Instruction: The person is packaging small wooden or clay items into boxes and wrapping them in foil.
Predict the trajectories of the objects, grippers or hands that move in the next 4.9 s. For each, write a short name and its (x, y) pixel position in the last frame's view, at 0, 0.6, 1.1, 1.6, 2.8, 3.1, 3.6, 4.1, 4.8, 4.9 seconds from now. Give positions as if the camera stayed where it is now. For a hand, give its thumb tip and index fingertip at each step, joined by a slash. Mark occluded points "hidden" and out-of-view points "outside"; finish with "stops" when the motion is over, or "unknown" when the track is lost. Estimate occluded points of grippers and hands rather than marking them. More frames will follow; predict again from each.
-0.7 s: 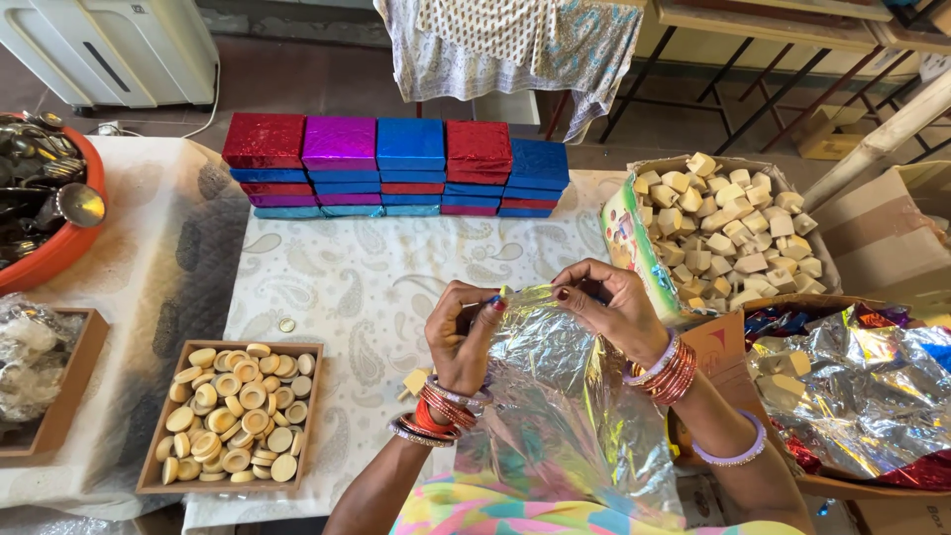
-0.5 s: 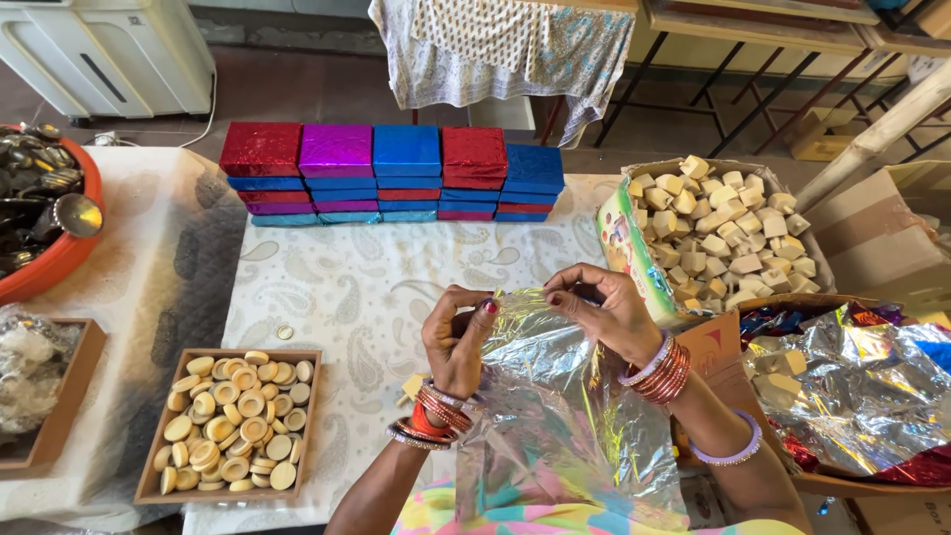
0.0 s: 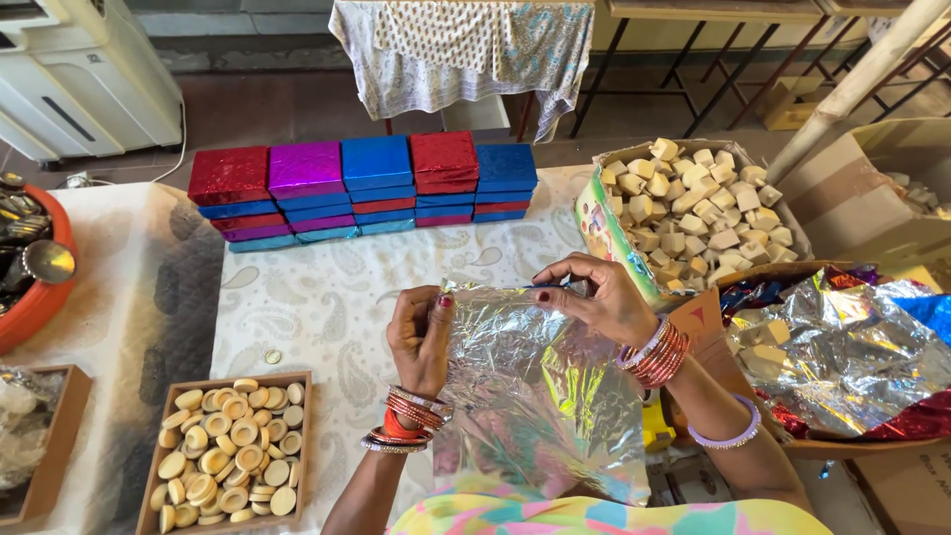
silver and blue foil sheet: (538, 389) (524, 382) (506, 386) (497, 381) (493, 397) (501, 404) (494, 412) (547, 489) (526, 454) (513, 431)
left hand: (446, 300)/(443, 298) (433, 302)/(430, 304) (444, 314)/(438, 312) (503, 382)/(492, 358) (491, 501)/(480, 434) (472, 521)/(478, 484) outside/(468, 516) (451, 508)/(445, 501) (446, 434)/(457, 435) (455, 442)/(460, 416)
right hand: (542, 301)/(537, 283) (565, 283)/(566, 255) (504, 390)/(505, 350) (488, 407)/(485, 374) (538, 483)/(524, 447) (543, 496)/(530, 460) (552, 521)/(530, 487) (552, 491)/(536, 464) (551, 434)/(545, 422) (550, 427)/(544, 418)

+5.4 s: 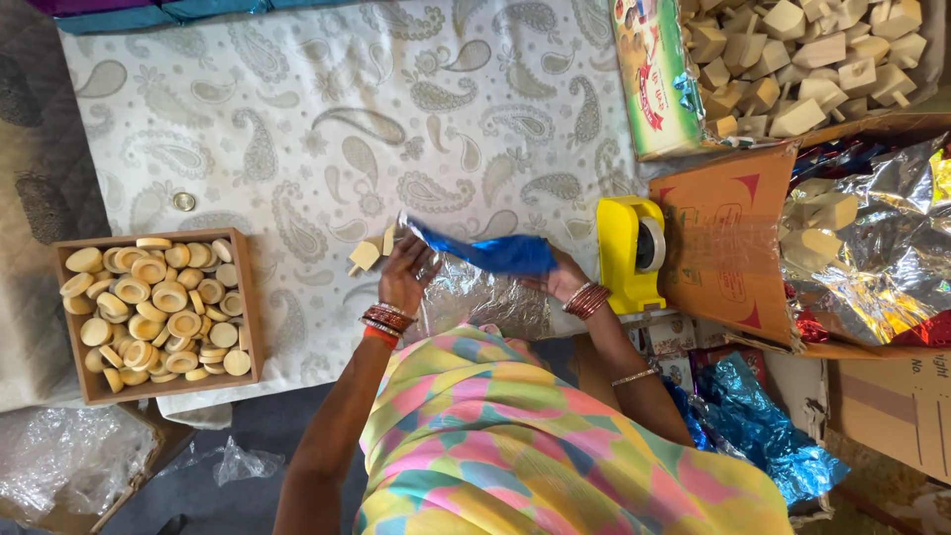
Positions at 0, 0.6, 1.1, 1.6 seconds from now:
silver and blue foil sheet: (483, 275) (468, 241) stops
wooden spinning top: (389, 241) (389, 241) (377, 251) (366, 262)
left hand: (411, 250)/(415, 234) (430, 234)/(427, 208) (406, 250)/(390, 213) (366, 278)/(360, 240)
right hand: (547, 242)/(530, 245) (471, 265)/(466, 230) (420, 245)/(415, 199) (407, 248)/(416, 194)

